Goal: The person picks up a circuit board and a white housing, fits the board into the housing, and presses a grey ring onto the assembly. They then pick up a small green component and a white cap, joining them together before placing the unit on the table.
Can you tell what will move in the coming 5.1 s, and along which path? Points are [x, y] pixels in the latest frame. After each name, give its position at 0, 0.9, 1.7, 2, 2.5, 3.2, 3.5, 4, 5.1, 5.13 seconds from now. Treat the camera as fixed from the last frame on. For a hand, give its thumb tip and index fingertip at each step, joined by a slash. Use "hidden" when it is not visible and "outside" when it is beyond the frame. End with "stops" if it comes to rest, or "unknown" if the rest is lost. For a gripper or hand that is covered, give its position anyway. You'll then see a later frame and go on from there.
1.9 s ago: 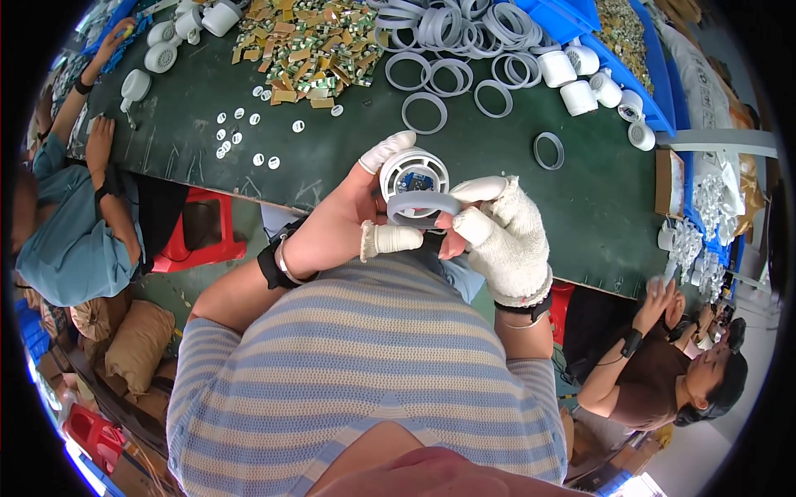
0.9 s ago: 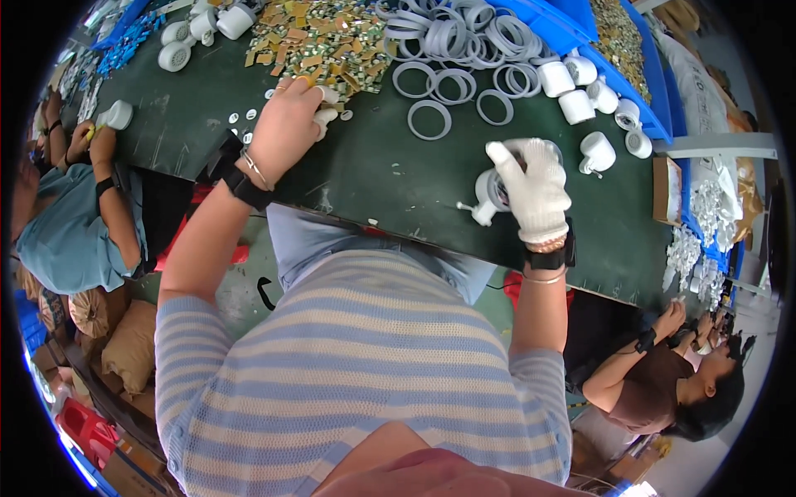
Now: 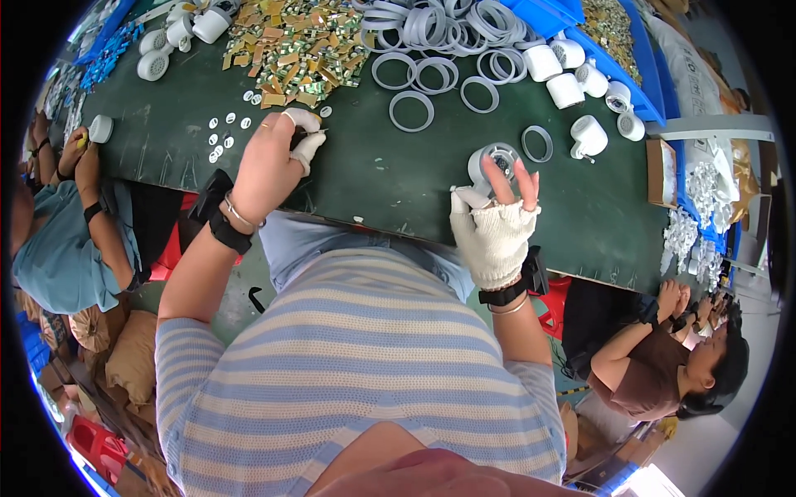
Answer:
white round housing: [491, 169] [432, 236] [429, 216] [437, 206] [419, 198] [237, 97] [168, 67] stops
grey plastic ring: [499, 165] hidden [426, 191] [426, 189] [409, 189] hidden hidden hidden hidden hidden
small green circuit board: [318, 132] [409, 200] [410, 202] [409, 200] [401, 210] hidden hidden hidden hidden hidden
white round housing: [588, 135] [588, 135] [588, 135] [588, 135] [588, 135] [588, 135] [585, 133] [341, 149] [398, 171] [397, 171]
grey plastic ring: [412, 111] [412, 111] [412, 111] [412, 111] [412, 111] [412, 111] [412, 111] [412, 110] [406, 196] [406, 196]
left hand: [320, 137]/[313, 118] [397, 211]/[402, 188] [400, 219]/[406, 195] [395, 215]/[401, 192] [390, 218]/[395, 205] [234, 98]/[197, 43] [395, 196]/[396, 127] [341, 152]/[340, 115] [401, 238]/[384, 128] [401, 237]/[384, 128]
right hand: [462, 200]/[464, 190] [431, 211]/[430, 205] [430, 210]/[432, 203] [427, 208]/[432, 197] [409, 221]/[417, 209] [587, 131]/[608, 131] [577, 133]/[605, 131] [411, 144]/[411, 109] [423, 218]/[431, 194] [424, 218]/[432, 193]

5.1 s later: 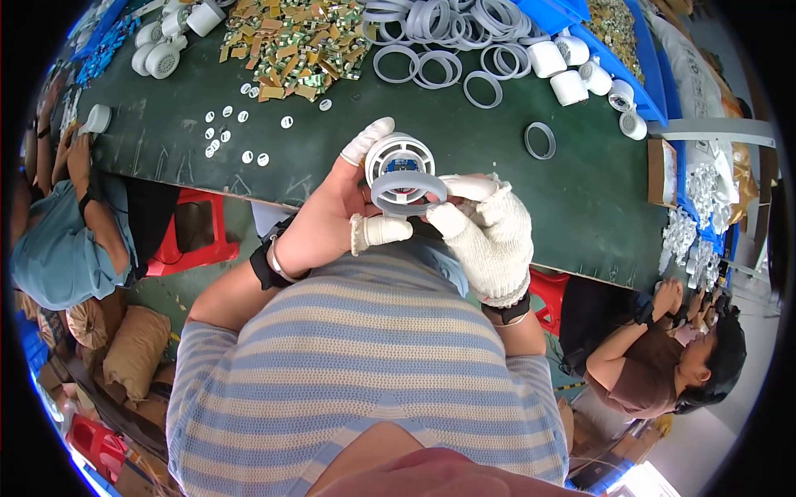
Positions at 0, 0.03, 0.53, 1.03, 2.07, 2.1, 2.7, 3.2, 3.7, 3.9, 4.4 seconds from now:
white round housing: [399, 166] [399, 167] [436, 174] [468, 181] [434, 220] [434, 218] [434, 215] [434, 214] [429, 223] [431, 224] [425, 221]
grey plastic ring: [408, 193] [408, 193] [447, 188] [477, 184] hidden hidden hidden hidden hidden hidden hidden
small green circuit board: hidden hidden hidden hidden [409, 186] [413, 190] [415, 207] [416, 216] stops
left hand: [403, 236]/[385, 122] [403, 235]/[386, 122] [416, 246]/[436, 180] [333, 153]/[319, 109] [393, 194]/[399, 169] [397, 202]/[404, 176] [403, 217]/[409, 197] [405, 220]/[412, 204] [405, 222]/[411, 204] [404, 222]/[413, 207] [401, 221]/[406, 207]
right hand: [426, 216]/[434, 191] [427, 216]/[435, 190] [386, 220]/[414, 165] [452, 147]/[468, 151] [440, 204]/[439, 196] [436, 209]/[434, 201] [431, 218]/[437, 209] [430, 222]/[436, 212] [427, 228]/[435, 217] stops

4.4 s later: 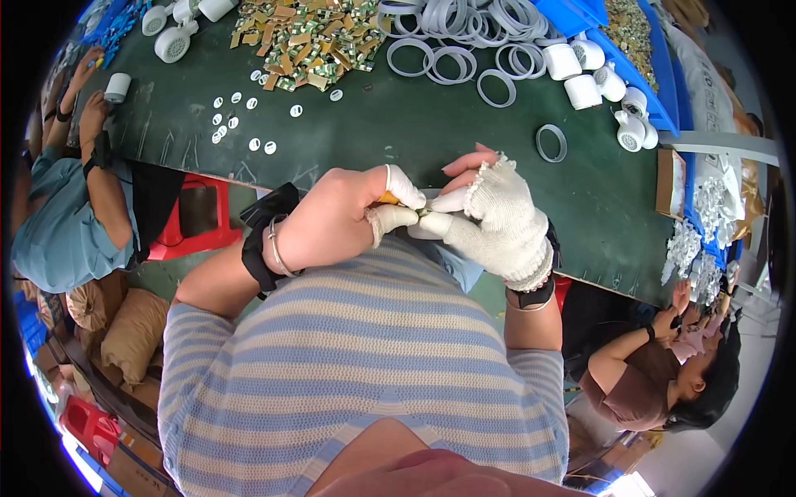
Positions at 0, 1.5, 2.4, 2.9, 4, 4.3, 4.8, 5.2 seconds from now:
white round housing: [432, 217] [183, 51] stops
white round housing: [631, 132] hidden [400, 176] [398, 205] [408, 235] [392, 223] [398, 142] [404, 140]
grey plastic ring: [551, 143] [551, 143] [542, 138] [450, 202] [426, 180] [420, 178] [421, 185] [424, 160]
left hand: [409, 217]/[414, 203] [326, 344]/[344, 284] [406, 200]/[413, 140] [389, 225]/[428, 175] [368, 244]/[399, 200] [361, 231]/[378, 184] [341, 131]/[375, 107] [329, 138]/[394, 115]
right hand: [430, 225]/[439, 213] [603, 122]/[618, 124] [534, 155]/[539, 147] [474, 217]/[469, 216] [436, 231]/[442, 218] [422, 228]/[431, 213] [449, 206]/[431, 182] [460, 185]/[459, 160]

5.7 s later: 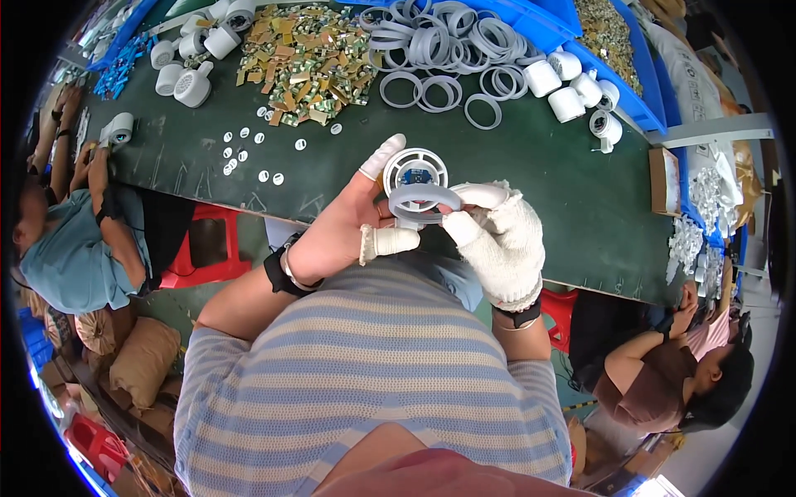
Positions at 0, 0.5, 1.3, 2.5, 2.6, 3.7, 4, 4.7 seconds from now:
white round housing: [415, 179] [414, 179] [413, 183] [465, 201] [479, 192] [493, 179] stops
grey plastic ring: [424, 203] [425, 209] [421, 215] [475, 204] [486, 194] [498, 176] stops
left hand: [413, 244]/[400, 140] [413, 247]/[397, 139] [414, 250]/[397, 144] [407, 251]/[434, 188] [395, 236]/[422, 187] [383, 186]/[392, 164] [288, 121]/[287, 108] [383, 124]/[386, 100]
right hand: [447, 221]/[452, 199] [441, 231]/[453, 203] [439, 239]/[450, 211] [447, 187]/[463, 176] [463, 172]/[479, 167] [315, 261]/[291, 203] [486, 202]/[483, 185] [298, 255]/[263, 237]

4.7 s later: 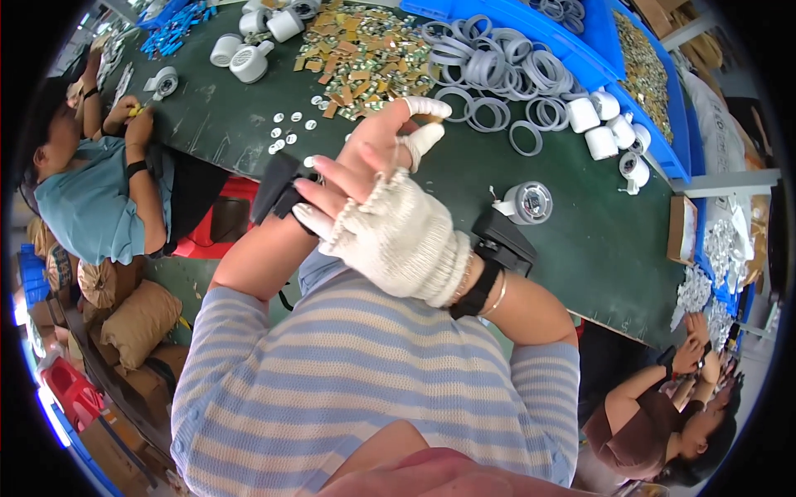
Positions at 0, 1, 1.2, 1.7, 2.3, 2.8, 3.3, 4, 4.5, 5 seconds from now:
white round housing: [529, 203] [529, 203] [529, 203] [486, 226] [475, 249] [476, 250] [476, 250] [481, 237] stops
grey plastic ring: [534, 203] [534, 203] [534, 203] [493, 204] hidden hidden hidden hidden hidden hidden
small green circuit board: hidden hidden [371, 133] [445, 182] [458, 226] [460, 242] [461, 247] [460, 230] stops
left hand: [438, 134]/[443, 112] [341, 130]/[340, 123] [363, 135]/[371, 123] [431, 184]/[447, 163] [443, 230]/[454, 210] [451, 240]/[461, 230] [455, 242]/[463, 236] [443, 238]/[451, 222] stops
right hand: [339, 241]/[308, 218] [532, 236]/[540, 223] [498, 225]/[508, 209] [515, 219]/[517, 211] [470, 246]/[476, 238] [469, 254]/[477, 244] [469, 255]/[475, 247] [466, 243]/[472, 234] [468, 246]/[474, 237] [468, 246]/[476, 239]

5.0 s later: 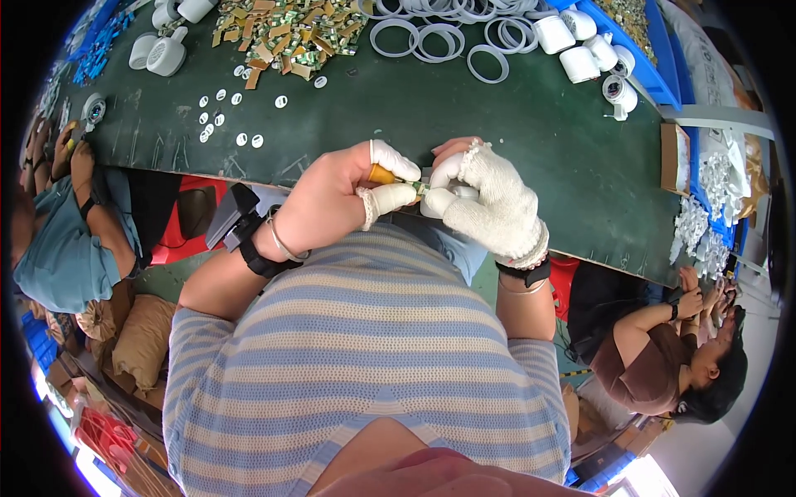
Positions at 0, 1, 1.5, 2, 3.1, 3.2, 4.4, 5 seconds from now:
white round housing: [448, 193] [433, 185] [169, 64] [179, 46] stops
white round housing: [619, 93] [619, 93] [619, 93] [533, 115] [417, 138] [417, 140] [514, 151] [516, 156]
grey plastic ring: [488, 63] [488, 63] [488, 63] [488, 63] [425, 180] [425, 181] [524, 151] [526, 153]
pile of small circuit boards: [290, 32] [290, 32] [290, 32] [290, 32] [290, 32] [290, 32] [277, 5] [295, 20]
left hand: [407, 194]/[414, 176] [407, 199]/[410, 181] [184, 61]/[155, 34] [396, 163]/[398, 92] [406, 210]/[407, 92] [411, 221]/[406, 93] [331, 51]/outside [374, 107]/[388, 83]
right hand: [434, 201]/[442, 191] [423, 204]/[429, 190] [591, 87]/[601, 83] [533, 123]/[545, 89] [460, 201]/[457, 174] [462, 202]/[457, 173] [508, 108]/[526, 122] [520, 151]/[531, 134]

